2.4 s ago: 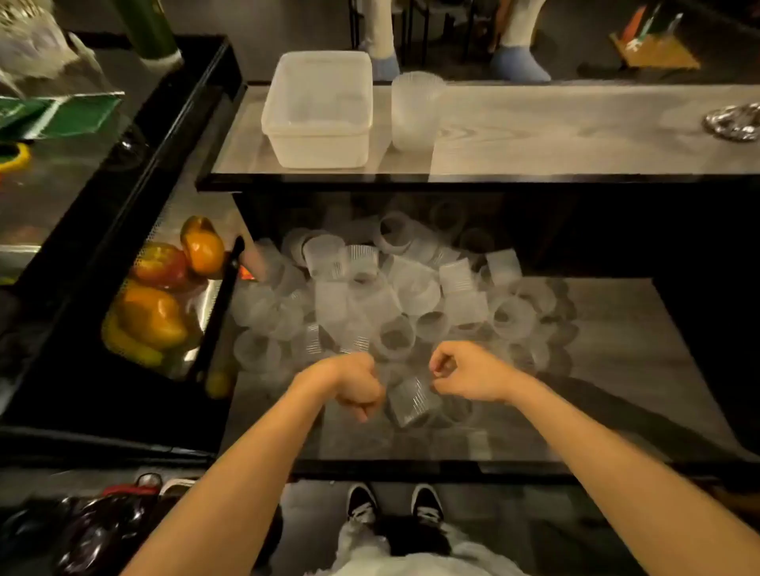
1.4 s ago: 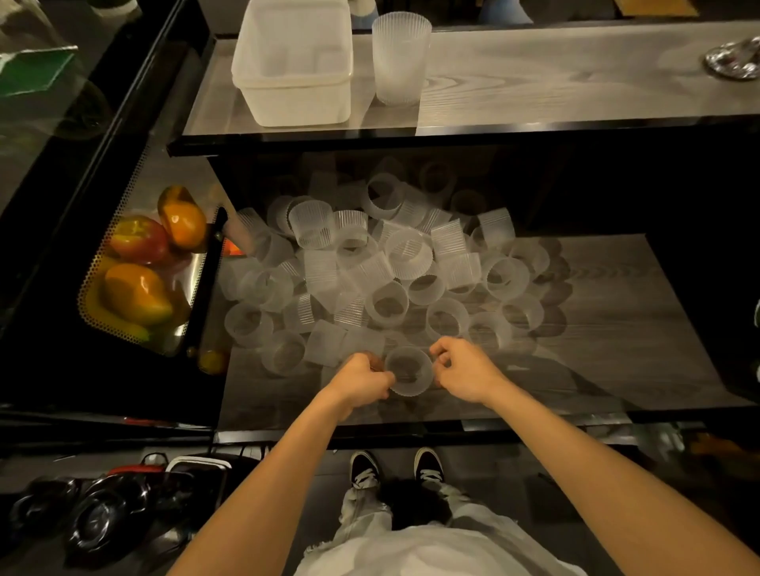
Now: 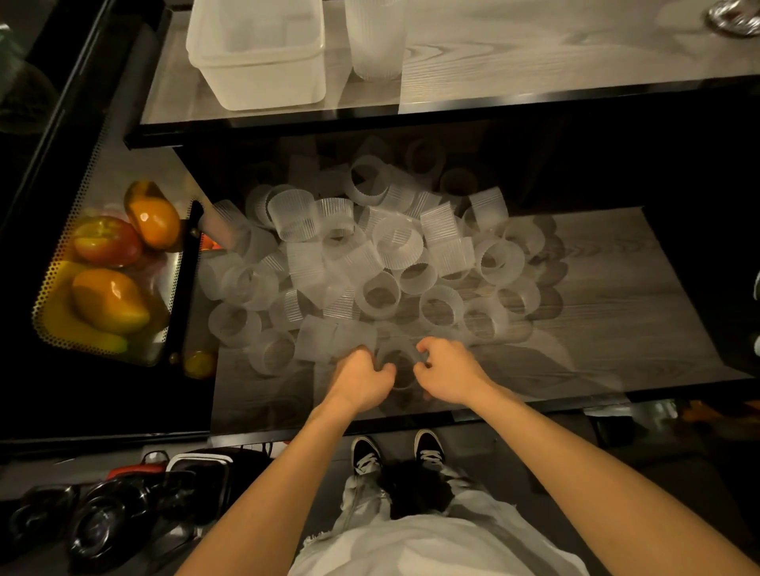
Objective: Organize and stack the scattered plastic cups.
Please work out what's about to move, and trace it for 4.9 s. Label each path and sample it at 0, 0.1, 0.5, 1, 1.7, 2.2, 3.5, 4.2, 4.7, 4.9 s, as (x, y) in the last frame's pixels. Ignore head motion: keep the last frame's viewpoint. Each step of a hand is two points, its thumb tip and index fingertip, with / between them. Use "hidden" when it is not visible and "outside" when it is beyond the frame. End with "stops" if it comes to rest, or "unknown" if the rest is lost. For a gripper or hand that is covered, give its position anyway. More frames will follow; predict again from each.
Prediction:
translucent ribbed plastic cup: (400, 362) (401, 360) (438, 338) (455, 350) (497, 308) (486, 334) (479, 337) stops
translucent ribbed plastic cup: (518, 298) (518, 298) (518, 298) (518, 298) (518, 298) (518, 298) (527, 294) (522, 293) (482, 277) (455, 283)
left hand: (392, 364)/(381, 372) (392, 361)/(380, 364) (415, 321)/(418, 326) (432, 338)/(437, 338) (480, 292)/(474, 307) (481, 322)/(463, 343) (516, 291)/(504, 275) (517, 303)/(500, 290) (462, 258)/(466, 257) (433, 275)/(436, 266)
right hand: (420, 362)/(418, 353) (419, 359)/(414, 344) (456, 323)/(460, 328) (478, 345)/(481, 346) (523, 305)/(523, 309) (510, 339)/(508, 334) (554, 299)/(545, 281) (538, 308)/(536, 283) (498, 264)/(497, 267) (472, 282)/(471, 280)

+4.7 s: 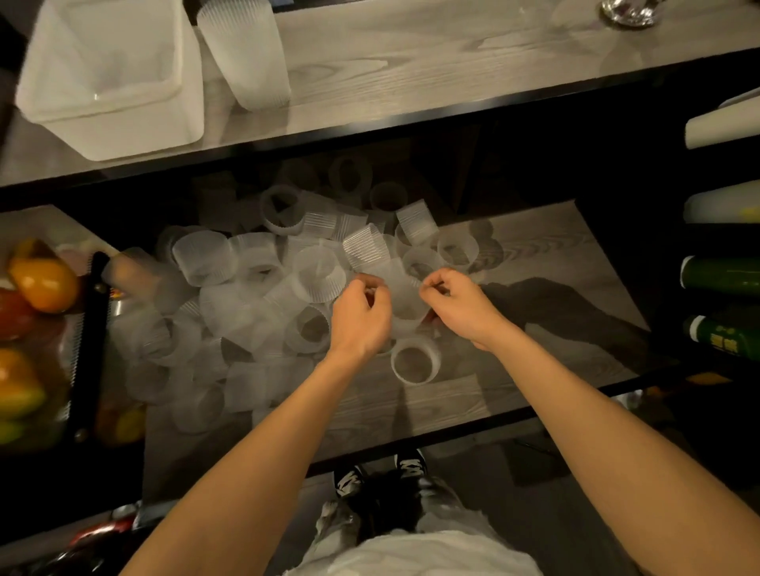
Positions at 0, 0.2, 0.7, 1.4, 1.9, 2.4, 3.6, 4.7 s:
translucent ribbed plastic cup: (406, 303) (381, 311) (379, 325) (403, 312) (419, 351) (413, 358) hidden hidden
translucent ribbed plastic cup: (376, 332) (376, 332) (380, 331) (403, 318) (419, 356) hidden hidden hidden
translucent ribbed plastic cup: (382, 278) (382, 278) (382, 278) (382, 278) (382, 278) (382, 278) (382, 278) (383, 261)
translucent ribbed plastic cup: hidden hidden (331, 289) (331, 289) (331, 289) (332, 293) (347, 304) (347, 304)
left hand: (381, 287)/(387, 284) (355, 307)/(360, 296) (373, 333)/(366, 323) (375, 306)/(376, 297) (396, 345)/(400, 334) (323, 313)/(306, 301) (402, 328)/(396, 336) (354, 264)/(349, 213)
right hand: (422, 287)/(421, 290) (399, 308)/(399, 305) (399, 320)/(395, 308) (425, 297)/(418, 292) (444, 343)/(442, 337) (377, 308)/(367, 301) (440, 340)/(438, 347) (381, 281)/(403, 259)

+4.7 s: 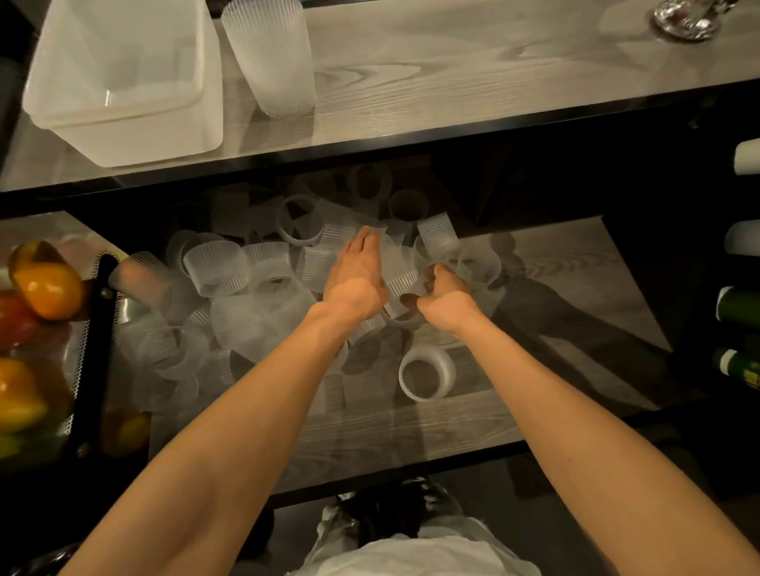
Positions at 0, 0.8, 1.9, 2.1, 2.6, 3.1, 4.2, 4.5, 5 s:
translucent ribbed plastic cup: (404, 276) (441, 247) (413, 294) (412, 299) (411, 303) (443, 263) (497, 250) (485, 273) (458, 295)
left hand: (374, 279)/(371, 225) (388, 269)/(367, 231) (406, 316)/(393, 279) (394, 311)/(389, 284) (400, 327)/(397, 290) (439, 290)/(428, 241) (487, 285)/(476, 231) (482, 297)/(477, 260) (450, 271)/(441, 270)
right hand: (401, 298)/(424, 273) (451, 258)/(457, 233) (420, 318)/(425, 276) (419, 323)/(425, 281) (421, 328)/(421, 288) (453, 293)/(459, 247) (492, 283)/(507, 233) (483, 303)/(494, 254) (465, 301)/(464, 261)

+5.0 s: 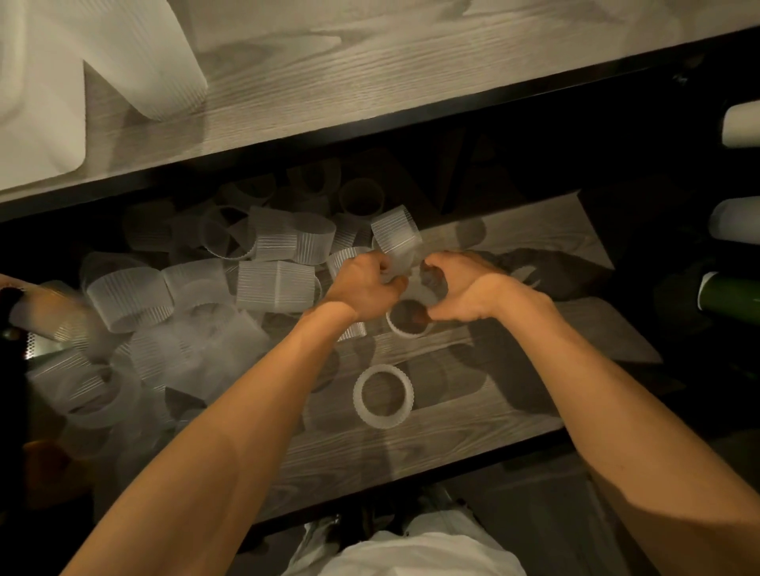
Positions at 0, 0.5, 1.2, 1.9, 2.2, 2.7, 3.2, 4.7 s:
translucent ribbed plastic cup: (397, 230) (401, 223) (406, 230) (413, 297) (412, 301) (412, 301) (412, 301) hidden
translucent ribbed plastic cup: hidden hidden hidden (393, 246) (393, 246) (397, 244) (405, 238) (415, 306)
translucent ribbed plastic cup: (351, 327) (351, 327) (351, 327) (351, 327) (351, 327) (351, 327) (351, 327) (329, 340)
left hand: (405, 278)/(397, 275) (383, 238)/(390, 242) (391, 238)/(388, 239) (400, 304)/(387, 294) (392, 272)/(384, 259) (396, 256)/(377, 242) (394, 232)/(383, 242) (328, 316)/(317, 319)
right hand: (424, 311)/(422, 262) (411, 245)/(406, 194) (403, 261)/(416, 222) (409, 331)/(423, 280) (412, 283)/(428, 249) (422, 251)/(420, 225) (426, 233)/(433, 237) (345, 350)/(345, 303)

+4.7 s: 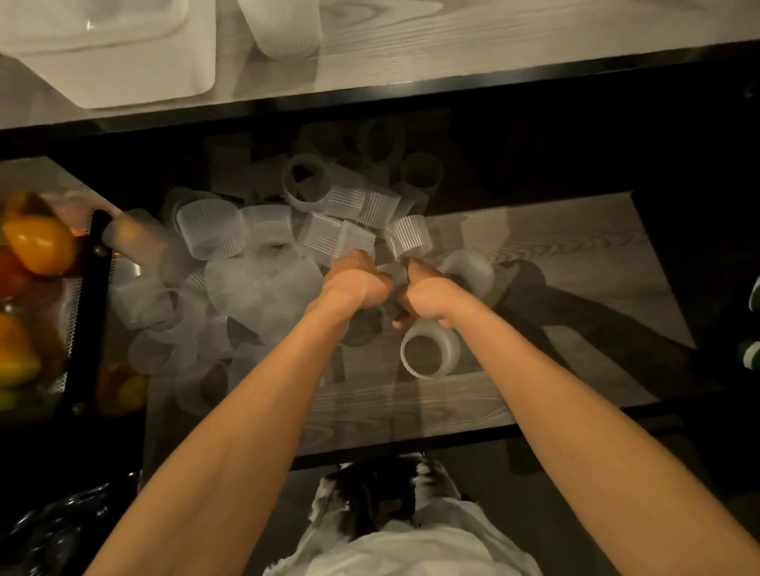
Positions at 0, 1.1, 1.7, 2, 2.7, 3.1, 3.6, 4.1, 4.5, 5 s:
translucent ribbed plastic cup: (467, 274) (467, 274) (464, 285) (465, 280) (439, 324) (421, 323) hidden hidden hidden hidden
translucent ribbed plastic cup: (392, 285) (466, 276) (468, 277) (467, 275) (439, 320) (416, 323) stops
translucent ribbed plastic cup: hidden hidden hidden (295, 286) (295, 286) (295, 286) (295, 286) (293, 270) (315, 310) (321, 311)
left hand: (384, 272)/(370, 276) (463, 289)/(449, 252) (451, 300)/(439, 268) (458, 299)/(442, 259) (431, 352)/(420, 307) (387, 318)/(370, 289) (275, 295)/(249, 280) (271, 280)/(248, 266) (302, 338)/(278, 299) (322, 352)/(292, 307)
right hand: (397, 304)/(399, 264) (479, 296)/(497, 268) (480, 307)/(497, 278) (471, 310)/(493, 266) (443, 360)/(459, 310) (446, 354)/(444, 264) (314, 307)/(312, 269) (297, 294)/(322, 245) (329, 342)/(334, 299) (342, 345)/(338, 306)

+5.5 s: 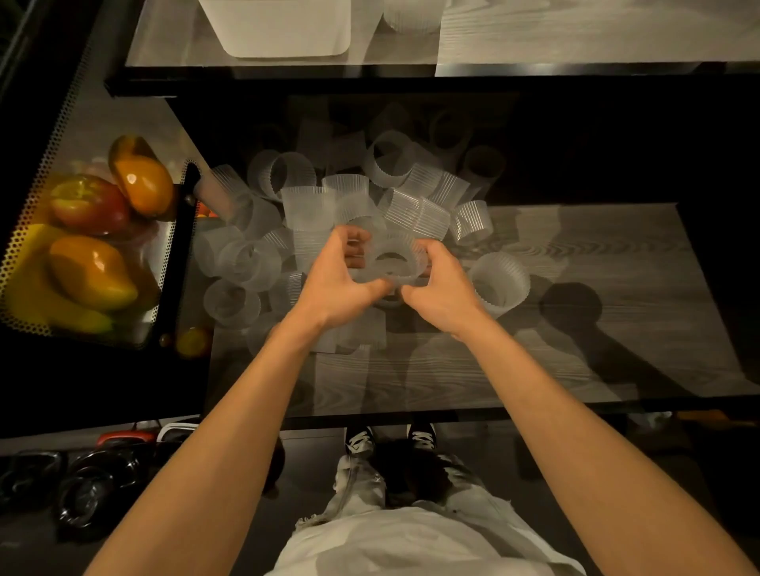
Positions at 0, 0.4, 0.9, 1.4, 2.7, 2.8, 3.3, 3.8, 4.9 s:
translucent ribbed plastic cup: (393, 255) (421, 225) (509, 221) (510, 265) (503, 284) (503, 284) (503, 284) (503, 284) hidden
translucent ribbed plastic cup: (392, 285) (392, 285) (392, 285) (392, 285) (391, 279) (392, 279) (396, 288) (407, 247) (508, 273)
left hand: (398, 282)/(371, 237) (413, 212)/(411, 195) (504, 272)/(492, 190) (527, 307)/(503, 222) (394, 290)/(376, 275) (394, 289)/(377, 275) (394, 299)/(375, 275) (383, 230)/(392, 229) (439, 246)/(429, 237)
right hand: (400, 291)/(405, 247) (428, 216)/(440, 204) (514, 256)/(528, 193) (510, 300)/(535, 226) (400, 309)/(417, 256) (400, 313)/(415, 255) (404, 321)/(416, 267) (394, 273)/(427, 203) (494, 249)/(512, 209)

